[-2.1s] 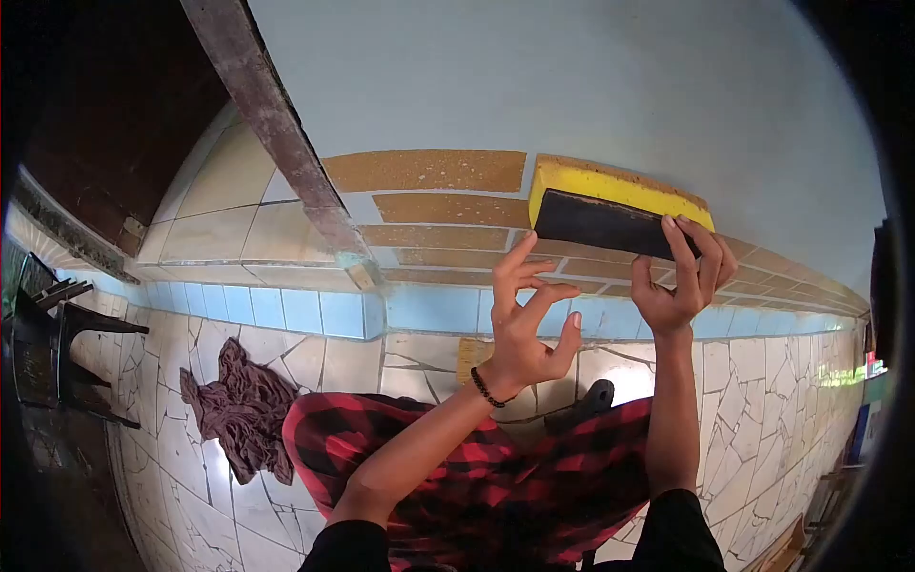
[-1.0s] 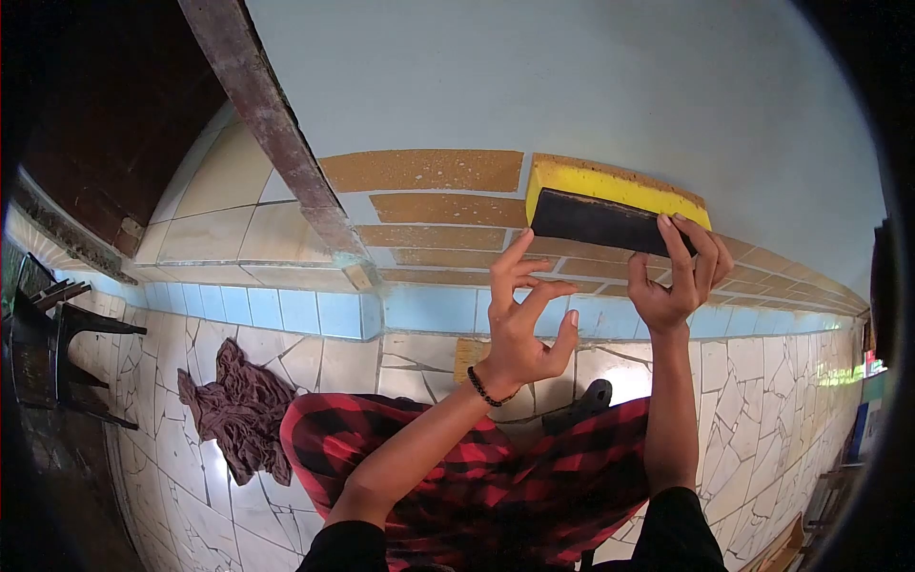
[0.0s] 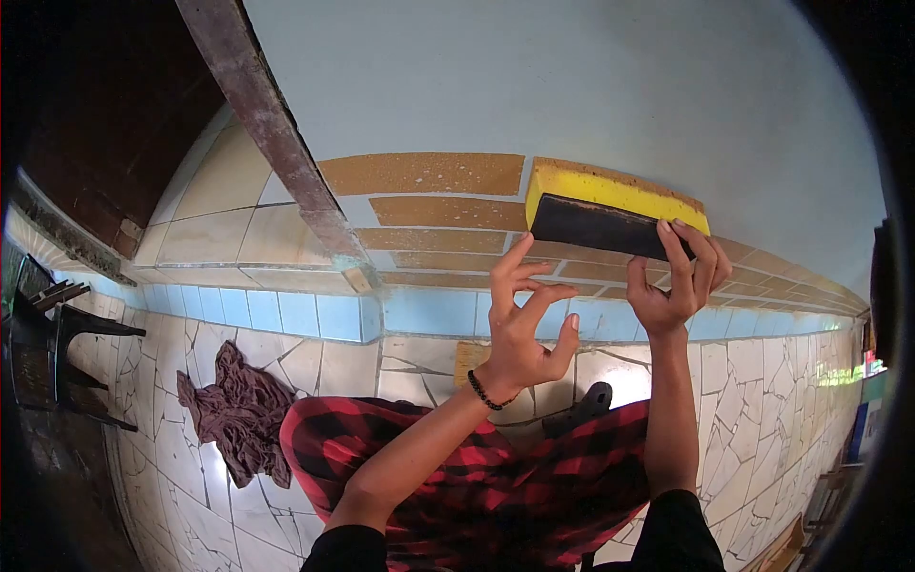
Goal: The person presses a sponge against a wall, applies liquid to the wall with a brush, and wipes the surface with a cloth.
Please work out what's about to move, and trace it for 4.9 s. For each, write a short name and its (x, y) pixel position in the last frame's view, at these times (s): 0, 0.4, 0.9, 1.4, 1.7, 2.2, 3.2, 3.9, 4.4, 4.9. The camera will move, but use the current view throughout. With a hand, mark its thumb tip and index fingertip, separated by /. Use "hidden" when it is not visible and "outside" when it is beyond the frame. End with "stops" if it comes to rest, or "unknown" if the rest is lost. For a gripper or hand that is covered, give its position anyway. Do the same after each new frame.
left hand: (569, 315)/(570, 295) (570, 314)/(570, 294) (570, 313)/(569, 293) (570, 313)/(570, 293) (570, 312)/(570, 292) (569, 312)/(570, 291) (569, 312)/(547, 237) (568, 307)/(551, 237) (570, 308)/(551, 234) (579, 290)/(558, 227)

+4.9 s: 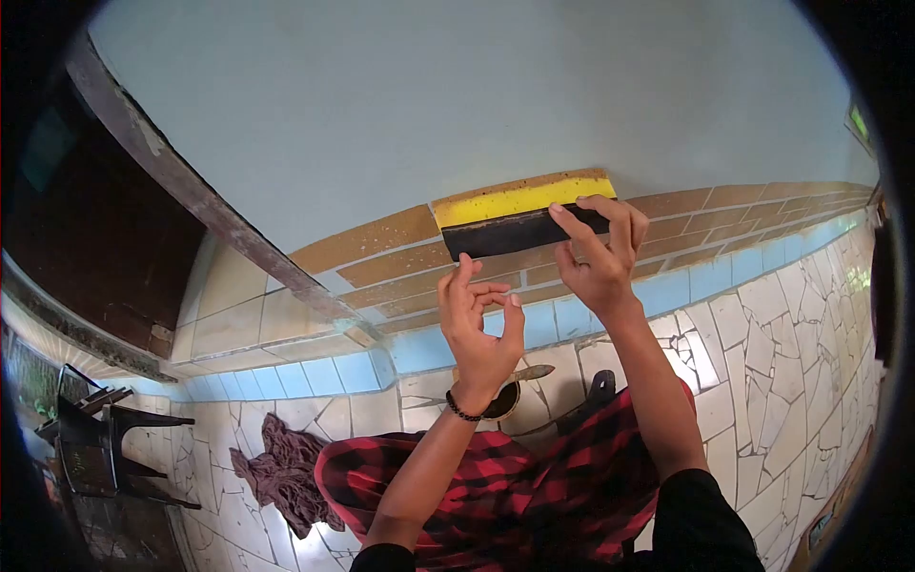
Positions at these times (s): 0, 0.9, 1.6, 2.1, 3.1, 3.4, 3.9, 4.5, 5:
left hand: (507, 296)/(467, 251) (482, 237)/(463, 256) (493, 231)/(488, 247) (502, 228)/(488, 244) (511, 223)/(502, 243) (511, 215)/(505, 237) (513, 216)/(507, 234) stops
right hand: (578, 240)/(555, 211) (572, 241)/(558, 204) (551, 235)/(579, 232) (554, 228)/(578, 225) (544, 222)/(565, 222) (542, 218)/(563, 218) (551, 218)/(566, 215) stops

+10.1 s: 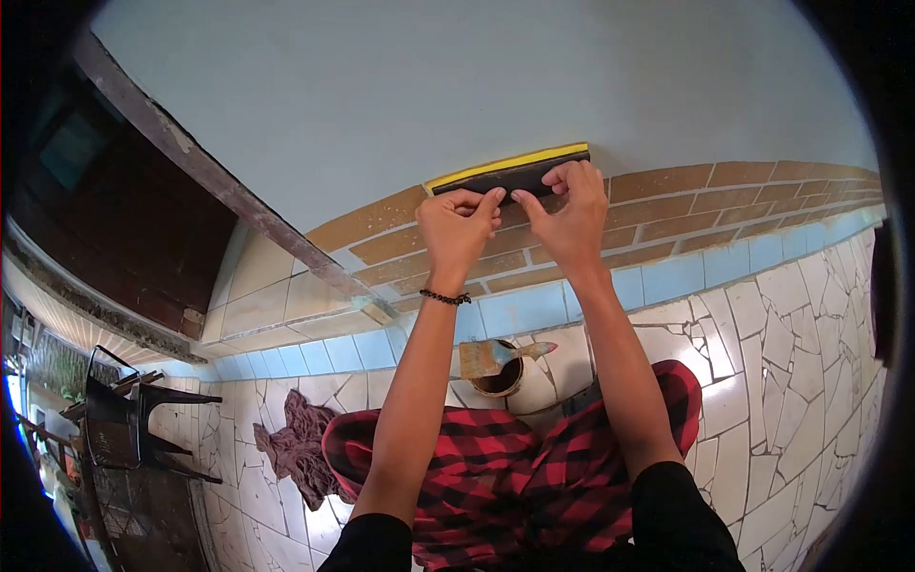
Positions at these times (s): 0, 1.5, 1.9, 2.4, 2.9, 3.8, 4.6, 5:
yellow sponge with black backing: (509, 174) (509, 175) (509, 174) (509, 185) stops
left hand: (500, 189)/(495, 203) (501, 190)/(494, 205) (502, 189)/(494, 203) (502, 215)/(491, 230) (467, 291)/(463, 310) (483, 223)/(465, 221) (486, 229)/(468, 220) (483, 212)/(466, 207)
right hand: (521, 194)/(549, 183) (521, 195)/(552, 185) (521, 194)/(549, 185) (543, 216)/(532, 209) (539, 216)/(527, 213) (531, 217)/(521, 203) stops

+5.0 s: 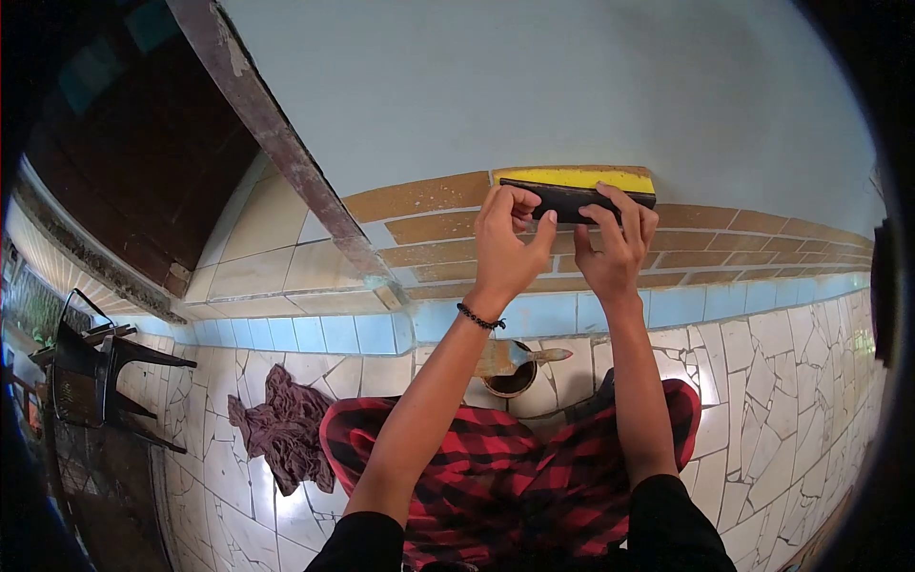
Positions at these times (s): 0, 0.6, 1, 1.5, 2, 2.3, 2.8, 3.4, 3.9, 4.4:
yellow sponge with black backing: (575, 194) (576, 195) (576, 200) (733, 228) (730, 292) (717, 298) (714, 297) (717, 296) (720, 298) (728, 305)
left hand: (551, 212)/(535, 204) (542, 238)/(530, 240) (509, 342)/(496, 348) (459, 358)/(450, 366) (461, 340)/(455, 359) (461, 341)/(455, 360) (460, 340)/(454, 360) outside/(633, 519) outside/(694, 519) unknown
right hand: (588, 227)/(585, 212) (591, 228)/(589, 207) (596, 230)/(594, 193) (728, 264)/(741, 238) (751, 305)/(725, 282) (738, 307)/(709, 299) (732, 308)/(703, 304) (735, 307)/(708, 305) (743, 306)/(715, 302) (749, 314)/(718, 309)

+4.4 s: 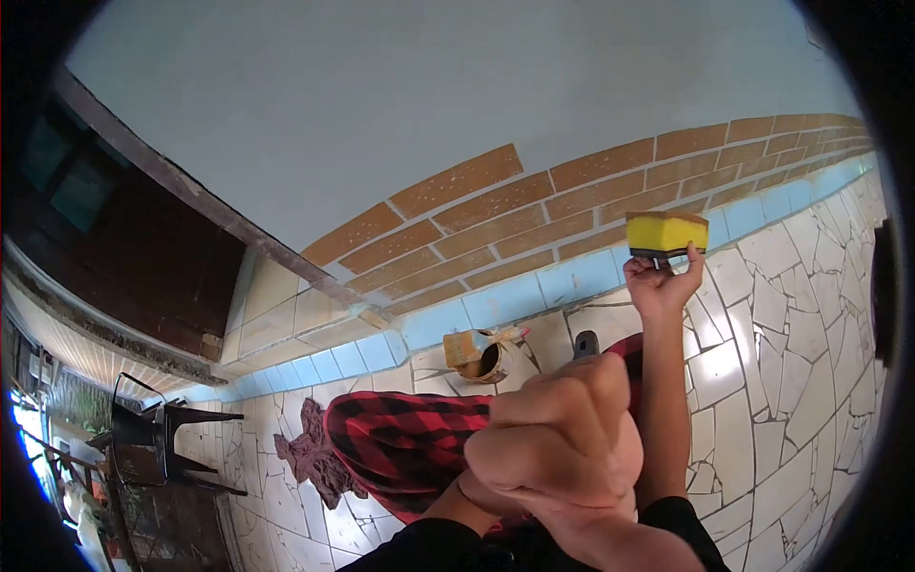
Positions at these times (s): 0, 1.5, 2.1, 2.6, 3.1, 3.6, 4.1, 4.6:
yellow sponge with black backing: (666, 237) (310, 227) (303, 241) (302, 236) (306, 232) stops
left hand: outside/(592, 486) (307, 289)/(284, 290) (311, 279)/(282, 270) (313, 276)/(281, 266) (315, 276)/(284, 262) (318, 276)/(286, 263) stops
right hand: (691, 240)/(659, 245) (350, 236)/(297, 237) (348, 239)/(307, 243) (349, 234)/(307, 237) (356, 228)/(314, 231) stops

